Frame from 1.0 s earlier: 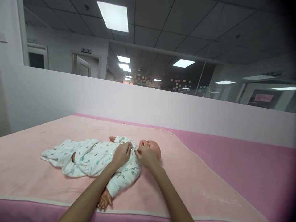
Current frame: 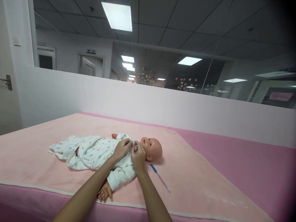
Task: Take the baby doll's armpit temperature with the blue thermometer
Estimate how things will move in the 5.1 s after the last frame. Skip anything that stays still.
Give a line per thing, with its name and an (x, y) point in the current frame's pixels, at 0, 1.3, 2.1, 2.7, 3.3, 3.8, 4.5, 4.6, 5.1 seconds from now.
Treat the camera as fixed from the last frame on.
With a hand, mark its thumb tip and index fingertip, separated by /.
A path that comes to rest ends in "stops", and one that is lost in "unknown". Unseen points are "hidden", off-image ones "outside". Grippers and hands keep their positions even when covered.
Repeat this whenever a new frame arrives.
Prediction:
left hand: (132, 142)/(134, 144) (133, 145)/(136, 142) (133, 145)/(137, 143) (133, 147)/(136, 143) (121, 149)/(122, 147) (122, 147)/(123, 148) (122, 148)/(123, 147) (122, 148)/(123, 147) (116, 149)/(118, 148)
right hand: (135, 146)/(133, 142) (136, 146)/(134, 142) (137, 146)/(134, 142) (137, 146)/(135, 142) (138, 149)/(136, 142) (138, 149)/(134, 143) (136, 150)/(133, 147) (136, 150)/(132, 149) (135, 151)/(132, 153)

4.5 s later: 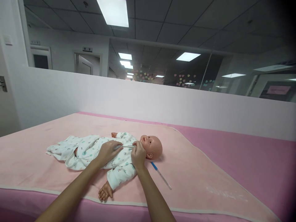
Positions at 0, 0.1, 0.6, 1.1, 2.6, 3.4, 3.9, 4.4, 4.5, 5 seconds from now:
blue-capped thermometer: (161, 176) (161, 176) (161, 176) (161, 176) (161, 176) (161, 176) (161, 176) (148, 157) hidden hidden
left hand: (122, 147)/(123, 145) (122, 147)/(123, 146) (116, 148)/(117, 147) (109, 147)/(111, 147) (111, 146)/(115, 145) (127, 137)/(130, 134) (129, 136)/(130, 139) (124, 134)/(126, 135) (124, 134)/(126, 135) (127, 132)/(129, 135)
right hand: (137, 148)/(133, 146) (136, 148)/(132, 147) (135, 149)/(132, 152) (135, 149)/(132, 152) (135, 149)/(132, 152) (135, 152)/(131, 154) (160, 172)/(159, 168) (151, 157)/(147, 162) (134, 143)/(132, 148) (126, 139)/(128, 139)

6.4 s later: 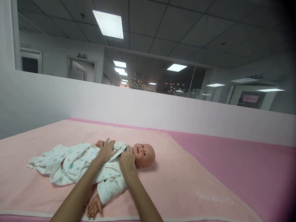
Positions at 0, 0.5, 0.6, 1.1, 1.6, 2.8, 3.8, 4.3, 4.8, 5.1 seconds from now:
blue-capped thermometer: hidden hidden hidden hidden hidden hidden hidden hidden (130, 149) (136, 149)
left hand: (118, 148)/(116, 145) (121, 150)/(116, 147) (121, 150)/(116, 146) (121, 148)/(116, 147) (120, 148)/(116, 147) (121, 147)/(119, 141) (117, 143)/(118, 146) (118, 147)/(118, 151) (121, 152)/(121, 151) (123, 149)/(123, 147)
right hand: (125, 153)/(122, 153) (153, 141)/(149, 145) (152, 143)/(150, 147) (150, 148)/(146, 146) (149, 147)/(148, 141) (149, 146)/(146, 146) (124, 158)/(119, 155) (124, 155)/(121, 154) (133, 150)/(132, 148) (144, 148)/(144, 147)

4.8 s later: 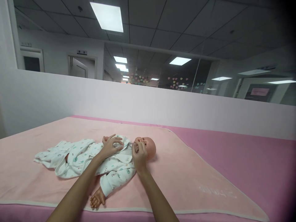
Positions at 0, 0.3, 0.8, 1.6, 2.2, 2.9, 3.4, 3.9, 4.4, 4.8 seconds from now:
blue-capped thermometer: (131, 144) (138, 143) (134, 142) (161, 175) (159, 177) stops
left hand: (123, 147)/(123, 146) (125, 144)/(125, 142) (125, 141)/(126, 138) (130, 165)/(136, 145) (127, 149)/(131, 144) (128, 150)/(131, 146) (126, 149)/(131, 145) (125, 149)/(130, 145) (126, 148)/(130, 143) (128, 148)/(130, 144)
right hand: (135, 145)/(134, 143) (145, 143)/(146, 142) (144, 144)/(144, 142) (171, 180)/(168, 177) (129, 149)/(124, 148) (130, 148)/(127, 145) (131, 148)/(127, 146) stops

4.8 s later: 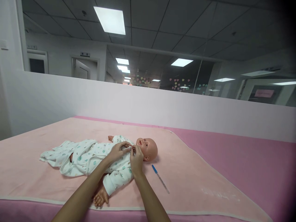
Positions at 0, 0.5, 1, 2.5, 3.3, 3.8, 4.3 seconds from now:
left hand: (130, 149)/(132, 145) (128, 150)/(130, 148) (121, 138)/(123, 137) (117, 151)/(119, 152) (118, 151)/(120, 150) (115, 156)/(120, 149) (106, 155)/(110, 150)
right hand: (133, 148)/(130, 148) (134, 150)/(129, 148) (126, 150)/(124, 145) (122, 150)/(122, 152) (124, 149)/(122, 150) (125, 150)/(122, 149) (123, 151)/(116, 149)

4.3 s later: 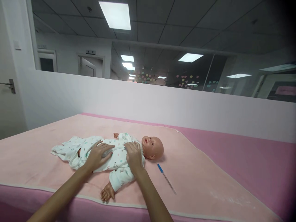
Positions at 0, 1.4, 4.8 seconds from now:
blue-capped thermometer: (166, 178) (166, 178) (167, 169)
left hand: (111, 152)/(115, 147) (112, 150)/(115, 148) (136, 138)/(139, 140)
right hand: (128, 149)/(122, 147) (118, 147)/(116, 149) (174, 172)/(171, 174)

